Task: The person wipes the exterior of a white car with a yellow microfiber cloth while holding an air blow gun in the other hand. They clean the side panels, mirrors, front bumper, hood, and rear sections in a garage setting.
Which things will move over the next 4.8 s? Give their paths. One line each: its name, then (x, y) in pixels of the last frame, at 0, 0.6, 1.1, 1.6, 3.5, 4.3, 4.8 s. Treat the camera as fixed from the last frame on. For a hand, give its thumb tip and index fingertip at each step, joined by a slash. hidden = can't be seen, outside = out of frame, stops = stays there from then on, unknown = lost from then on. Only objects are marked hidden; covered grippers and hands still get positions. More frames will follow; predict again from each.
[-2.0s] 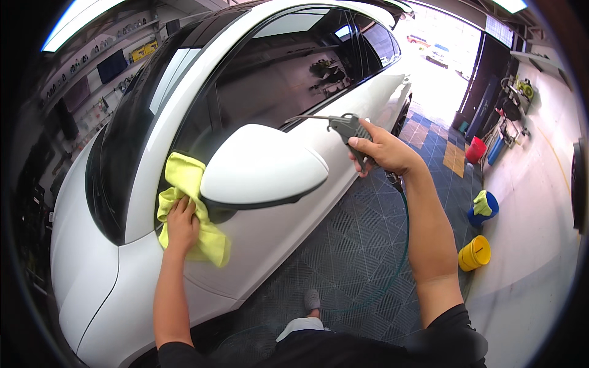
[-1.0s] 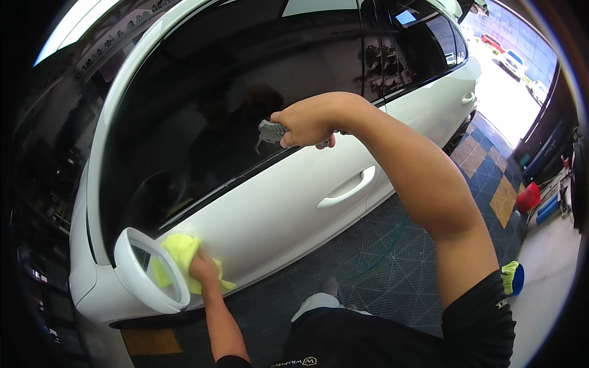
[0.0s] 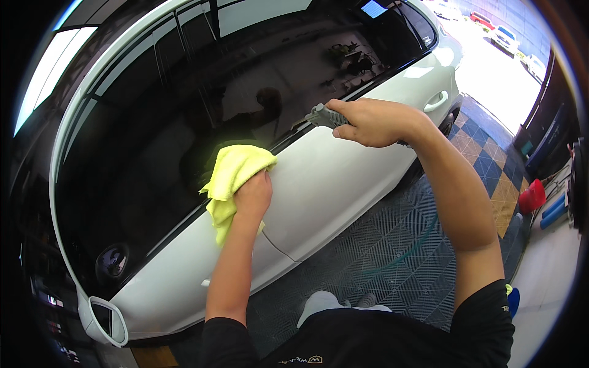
yellow microfiber cloth: (233, 177) (338, 100) (388, 68) (418, 49) (408, 78) (241, 172) (185, 64)
gray air blow gun: (329, 117) (416, 71) (446, 68) (465, 75) (468, 85) (336, 91) (289, 20)
left hand: (267, 171)/(263, 160) (364, 102)/(363, 90) (406, 72)/(405, 65) (432, 52)/(429, 45) (405, 81)/(392, 69) (193, 160)/(196, 138) (126, 31)/(154, 16)
right hand: (339, 133)/(337, 113) (422, 80)/(419, 71) (449, 73)/(447, 68) (466, 77)/(462, 76) (469, 88)/(462, 88) (341, 100)/(329, 93) (287, 31)/(282, 23)

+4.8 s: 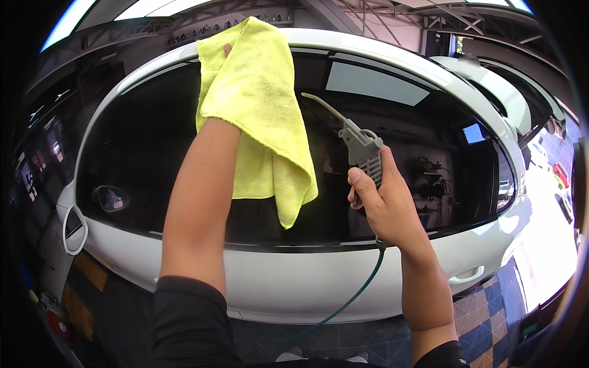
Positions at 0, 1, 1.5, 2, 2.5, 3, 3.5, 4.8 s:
yellow microfiber cloth: (258, 120) (452, 156) (480, 197) (491, 221) (405, 147) (261, 127) (214, 111) (88, 227)
gray air blow gun: (363, 152) (499, 201) (518, 221) (523, 247) (512, 210) (394, 124) (371, 101) (92, 203)
left hand: (218, 50)/(255, 48) (473, 112)/(471, 108) (498, 184)/(505, 172) (498, 203)/(503, 190) (388, 84)/(364, 71) (223, 59)/(205, 47) (261, 78)/(264, 58) (90, 227)/(89, 213)
right hand: (349, 169)/(357, 147) (497, 218)/(501, 203) (516, 228)/(519, 222) (522, 250)/(521, 246) (513, 216)/(506, 206) (396, 132)/(390, 123) (372, 104)/(368, 106) (87, 207)/(94, 205)

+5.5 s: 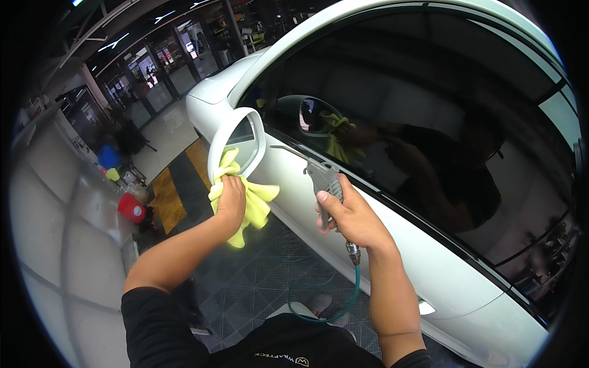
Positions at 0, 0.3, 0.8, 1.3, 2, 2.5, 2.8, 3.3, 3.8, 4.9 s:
yellow microfiber cloth: (245, 198) (257, 180) (238, 210) (277, 219) (295, 166) (245, 162) (233, 117) (268, 97) (244, 132) (306, 171)
gray air blow gun: (326, 182) (324, 184) (294, 168) (324, 188) (382, 198) (324, 135) (311, 127) (316, 123) (327, 172) (380, 333)
left hand: (241, 195)/(235, 182) (260, 164)/(257, 154) (241, 193)/(239, 170) (268, 201)/(265, 198) (319, 156)/(321, 152) (249, 154)/(251, 150) (246, 110)/(245, 101) (280, 102)/(294, 96) (256, 132)/(252, 115) (326, 168)/(319, 148)
right hand: (320, 192)/(320, 185) (319, 192)/(319, 184) (292, 169)/(292, 165) (319, 196)/(320, 188) (373, 206)/(379, 201) (317, 137)/(328, 137) (303, 130)/(315, 133) (304, 125)/(324, 127) (313, 169)/(335, 172) (372, 334)/(380, 327)

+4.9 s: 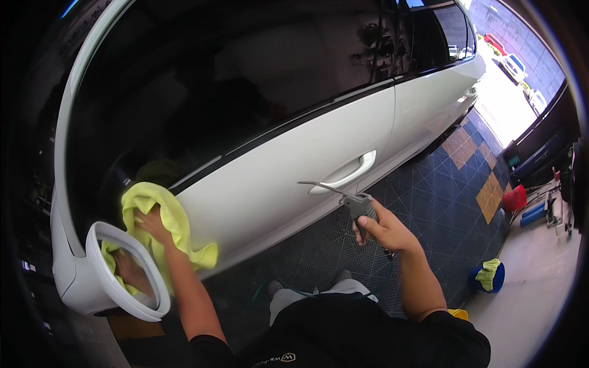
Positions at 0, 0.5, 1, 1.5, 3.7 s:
yellow microfiber cloth: (168, 221) (330, 145) (276, 220) (299, 207) (323, 203)
gray air blow gun: (360, 209) (398, 195) (399, 214) (398, 206) (344, 265)
left hand: (174, 200)/(153, 194) (352, 158)/(369, 143) (278, 220)/(280, 207) (295, 214)/(300, 203) (334, 202)/(335, 193)
right hand: (359, 216)/(354, 208) (403, 199)/(401, 192) (401, 216)/(392, 212) (400, 214)/(392, 207) (341, 266)/(340, 263)

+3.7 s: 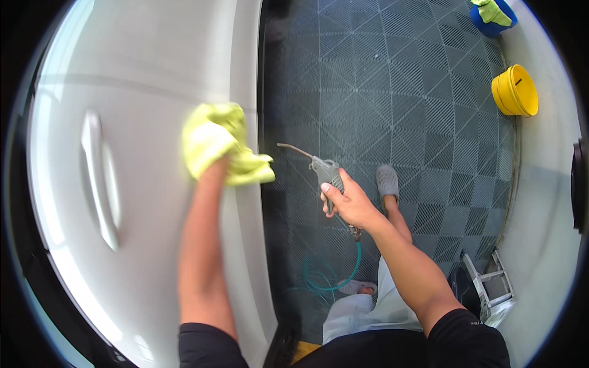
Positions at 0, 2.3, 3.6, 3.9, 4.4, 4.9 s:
yellow microfiber cloth: (221, 145) outside hidden outside outside hidden
left hand: (229, 128)/(219, 119) outside unknown

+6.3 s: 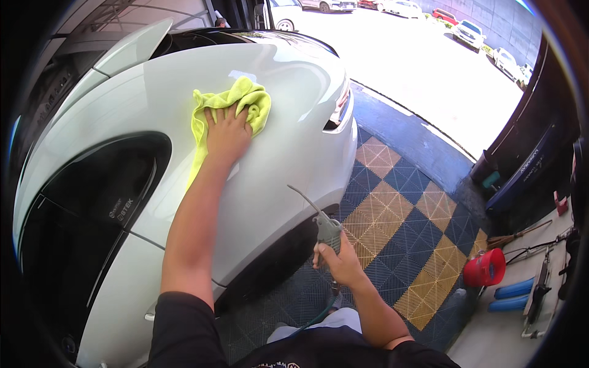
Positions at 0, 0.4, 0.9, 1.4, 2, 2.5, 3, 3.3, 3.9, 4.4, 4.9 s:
yellow microfiber cloth: (230, 112) (242, 251) (216, 270) (263, 119) (227, 84) (107, 101) (199, 75) (312, 80) (340, 131) (263, 246) (169, 318)
gray air blow gun: (329, 233) (325, 252) (331, 266) (343, 187) (326, 147) (242, 101) (356, 135) (380, 155) (389, 174) (328, 234) (248, 263)
left hand: (247, 124)/(245, 109) (250, 266)/(255, 257) (225, 286)/(223, 277) (276, 121)/(272, 103) (220, 98)/(221, 78) (110, 87)/(101, 77) (208, 75)/(208, 61) (315, 85)/(314, 75) (348, 138)/(346, 136) (265, 257)/(263, 254) (181, 306)/(170, 296)
right hand: (320, 244)/(320, 235) (320, 266)/(321, 251) (325, 279)/(333, 262) (338, 195)/(338, 188) (320, 156)/(316, 142) (230, 117)/(236, 108) (344, 141)/(344, 136) (372, 160)/(369, 160) (384, 177)/(381, 179) (328, 245)/(323, 226) (246, 282)/(244, 269)

